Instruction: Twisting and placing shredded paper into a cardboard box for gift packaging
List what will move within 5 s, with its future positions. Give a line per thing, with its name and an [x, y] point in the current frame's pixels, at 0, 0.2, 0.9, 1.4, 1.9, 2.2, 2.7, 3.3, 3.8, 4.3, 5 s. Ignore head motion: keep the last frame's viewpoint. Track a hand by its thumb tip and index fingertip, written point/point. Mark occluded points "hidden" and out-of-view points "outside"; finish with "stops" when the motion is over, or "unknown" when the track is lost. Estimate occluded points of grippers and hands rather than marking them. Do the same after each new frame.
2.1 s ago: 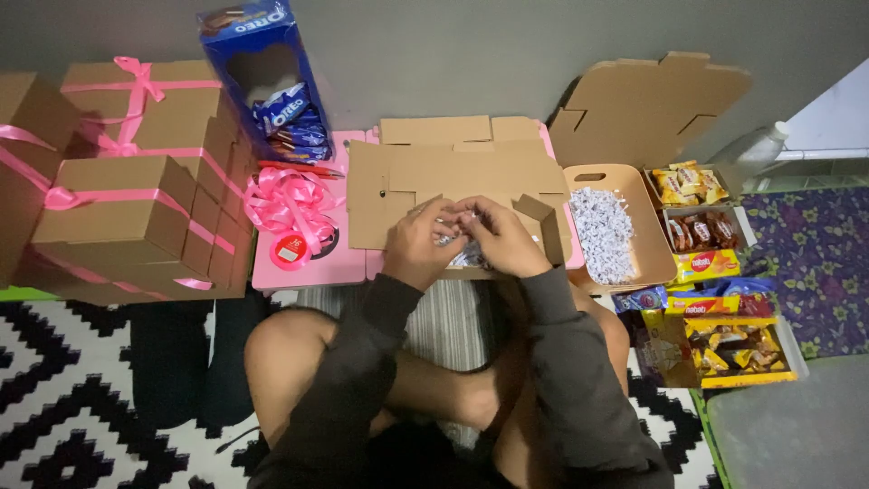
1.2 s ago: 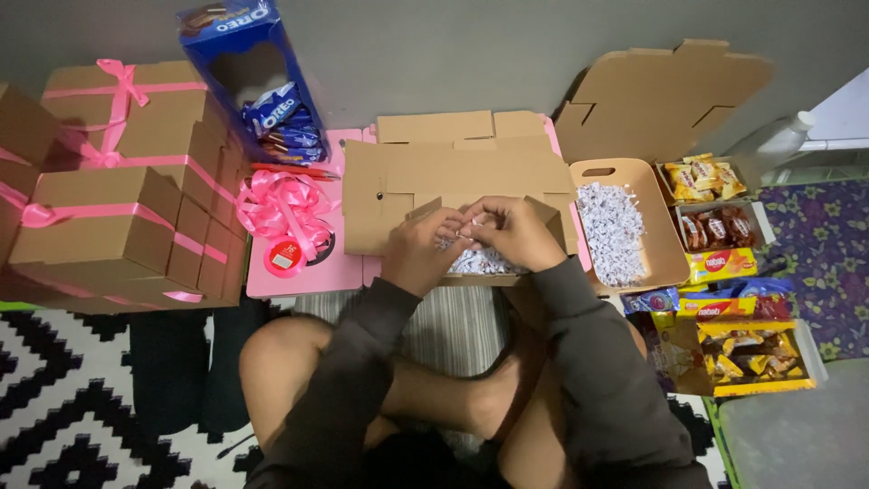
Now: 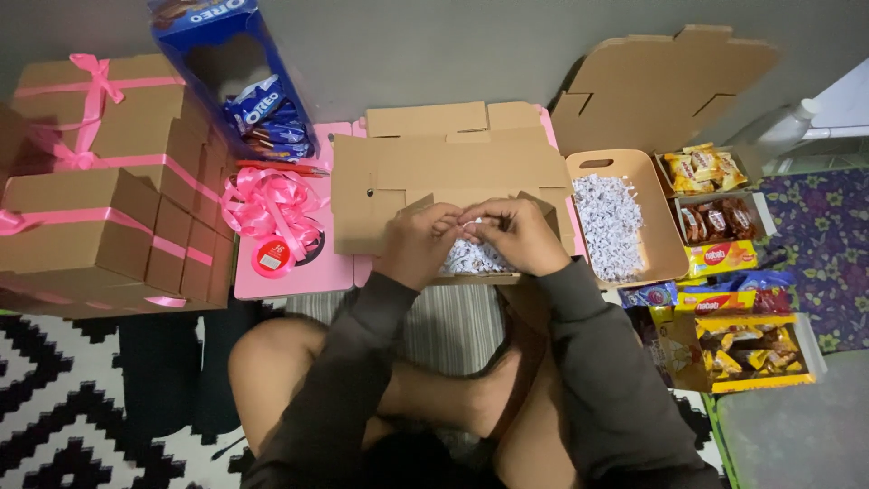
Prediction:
white shredded paper bunch: [470, 253] [470, 248] [470, 251] [476, 249] [475, 245] [477, 246] [478, 248] [467, 247] [468, 252] [485, 248] [487, 250]
left hand: [458, 230]/[463, 217] [448, 222]/[452, 217] [456, 245]/[459, 228] [459, 239]/[464, 231] [454, 245]/[455, 235] [442, 235]/[450, 225] [464, 244]/[460, 233] [438, 232]/[448, 223] [448, 248]/[452, 234] [481, 255]/[472, 237] [449, 240]/[449, 223]
right hand: [468, 227]/[458, 218] [474, 226]/[466, 217] [475, 234]/[463, 224] [486, 253]/[479, 224] [475, 247]/[473, 226] [499, 228]/[492, 226] [494, 241]/[488, 233] [485, 235]/[479, 227] [477, 245]/[468, 234] [490, 259]/[487, 239] [564, 190]/[563, 184]

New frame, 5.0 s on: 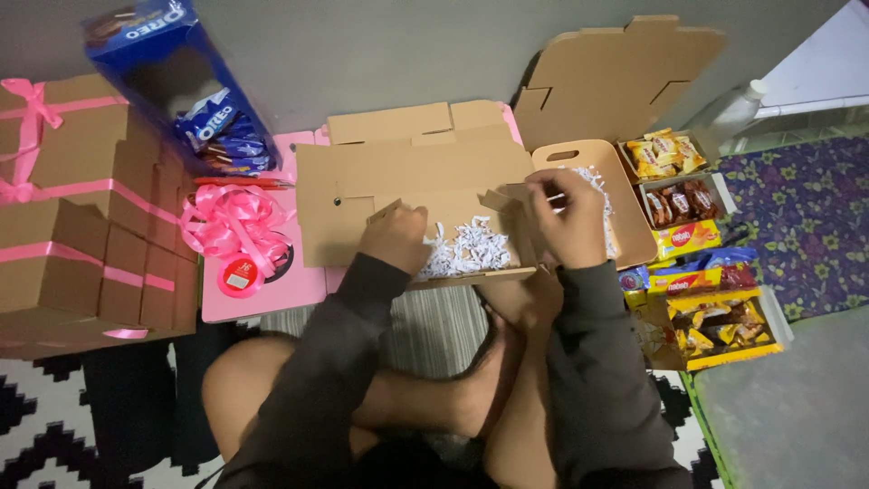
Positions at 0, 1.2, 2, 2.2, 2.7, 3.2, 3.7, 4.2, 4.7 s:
white shredded paper bunch: [462, 253] [439, 253] stops
small clump of white shredded paper: hidden hidden hidden hidden hidden hidden [596, 230] [612, 220] [493, 211]
left hand: [423, 245]/[422, 229] [665, 329]/[688, 335] [688, 332]/[721, 327] [661, 352]/[626, 295] [553, 282]/[535, 224] [551, 279]/[529, 229] [549, 266]/[538, 239] [540, 265]/[543, 259] [461, 237]/[456, 209]
right hand: [531, 187]/[529, 182] [564, 255]/[574, 229] [573, 253]/[571, 240] [580, 254]/[573, 245] [577, 247]/[573, 238] [593, 227]/[594, 219] [601, 225]/[594, 220] [628, 205]/[619, 209] [482, 211]/[473, 192]

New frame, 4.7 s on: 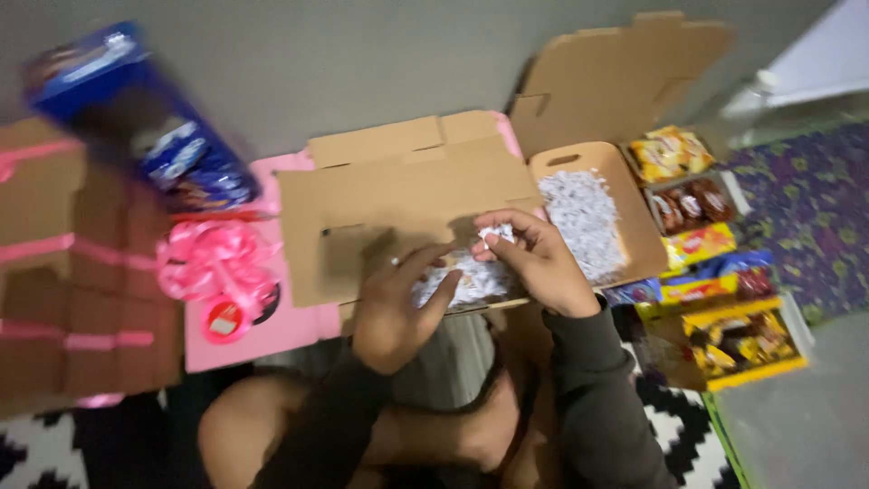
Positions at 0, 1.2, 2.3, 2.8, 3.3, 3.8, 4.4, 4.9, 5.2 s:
small clump of white shredded paper: [496, 236] [446, 252] [456, 256] [449, 257] [444, 260] [440, 264] [443, 260] [445, 255] [434, 261]
left hand: [461, 271]/[455, 241] [419, 262]/[422, 245] [410, 258]/[413, 256] [429, 263]/[433, 252] [434, 263]/[435, 251] [430, 262]/[433, 254] [415, 262]/[420, 256] [444, 270]/[442, 249] [447, 274]/[440, 241]
right hand: [483, 238]/[473, 216] [431, 262]/[425, 246] [446, 251]/[437, 242] [438, 258]/[431, 247] [437, 267]/[430, 234] [439, 269]/[422, 238] [447, 261]/[428, 232] [448, 260]/[452, 216] [432, 264]/[437, 249]

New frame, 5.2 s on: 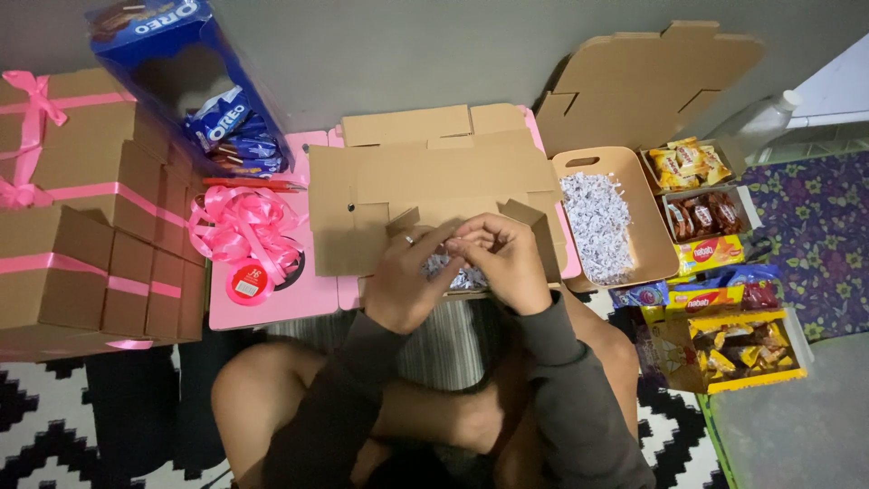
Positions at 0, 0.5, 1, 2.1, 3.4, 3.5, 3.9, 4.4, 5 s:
small clump of white shredded paper: hidden hidden hidden hidden hidden hidden [602, 234] [633, 220] [627, 218]
left hand: [464, 257]/[460, 224] [443, 239]/[446, 228] [443, 242]/[447, 232] [442, 257]/[450, 256] [483, 277]/[479, 277] [483, 278]/[478, 275] [482, 275]/[479, 269] [484, 269]/[481, 269] [488, 257]/[485, 249]
right hand: [450, 247]/[455, 233] [454, 246]/[452, 219] [450, 248]/[443, 235] [461, 253]/[454, 254] [580, 257]/[578, 256] [585, 251]/[585, 247] [606, 239]/[604, 229] [648, 206]/[640, 211] [627, 217]/[611, 220]

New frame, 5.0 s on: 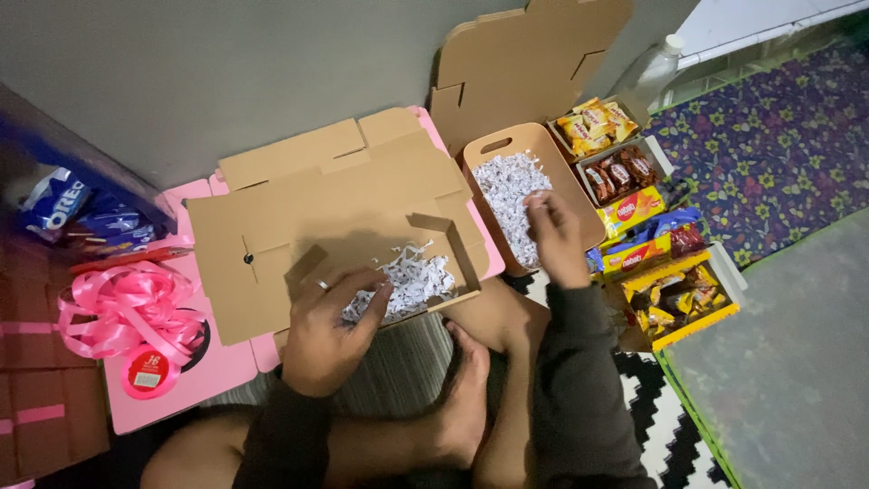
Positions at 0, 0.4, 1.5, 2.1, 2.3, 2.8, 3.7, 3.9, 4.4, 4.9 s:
small clump of white shredded paper: [536, 200] [377, 273] [378, 277] [372, 270] [373, 273] [374, 270] [367, 270] [370, 274] [373, 272] [380, 272]
left hand: [391, 284]/[388, 275] [374, 274]/[373, 266] [377, 277]/[367, 260] [354, 270]/[357, 261] [358, 270]/[358, 255] [367, 271]/[362, 255] [367, 272]/[364, 264] [363, 267]/[363, 264] [371, 280]/[362, 263] [385, 279]/[384, 274]
right hand: [536, 199]/[522, 205] [385, 285]/[379, 286] [381, 287]/[370, 275] [385, 277]/[374, 274] [383, 275]/[373, 274] [379, 284]/[376, 259] [371, 281]/[363, 266] [376, 279]/[370, 274] [384, 271]/[373, 270] [386, 284]/[379, 262]

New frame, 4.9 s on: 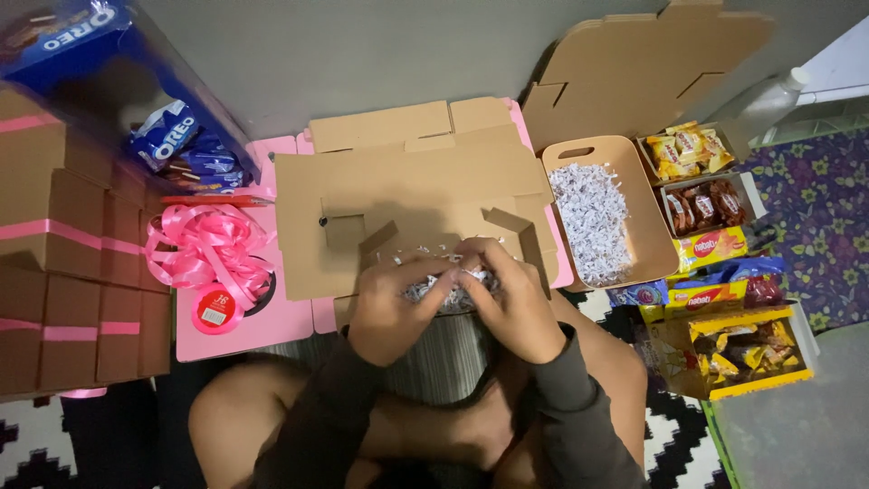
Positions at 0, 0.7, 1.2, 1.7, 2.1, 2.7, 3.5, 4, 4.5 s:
white shredded paper bunch: [451, 289] [451, 289] [451, 289] [451, 289] [435, 294] [421, 311] [423, 330] [407, 330] [409, 328]
small clump of white shredded paper: [456, 262] [466, 256] [478, 253] [453, 268] [450, 265] hidden hidden hidden hidden
left hand: [461, 270]/[461, 264] [416, 249]/[428, 251] [451, 265]/[443, 240] [455, 263]/[456, 261] [450, 261]/[443, 240] [441, 275]/[441, 261] [427, 282]/[424, 276] [403, 317]/[405, 302] [396, 326]/[399, 309]
right hand: [460, 275]/[457, 251] [468, 260]/[465, 249] [479, 255]/[467, 239] [459, 261]/[451, 253] [463, 256]/[446, 259] [454, 251]/[430, 233] [450, 260]/[441, 252] [456, 249]/[448, 244] [460, 245]/[451, 243]

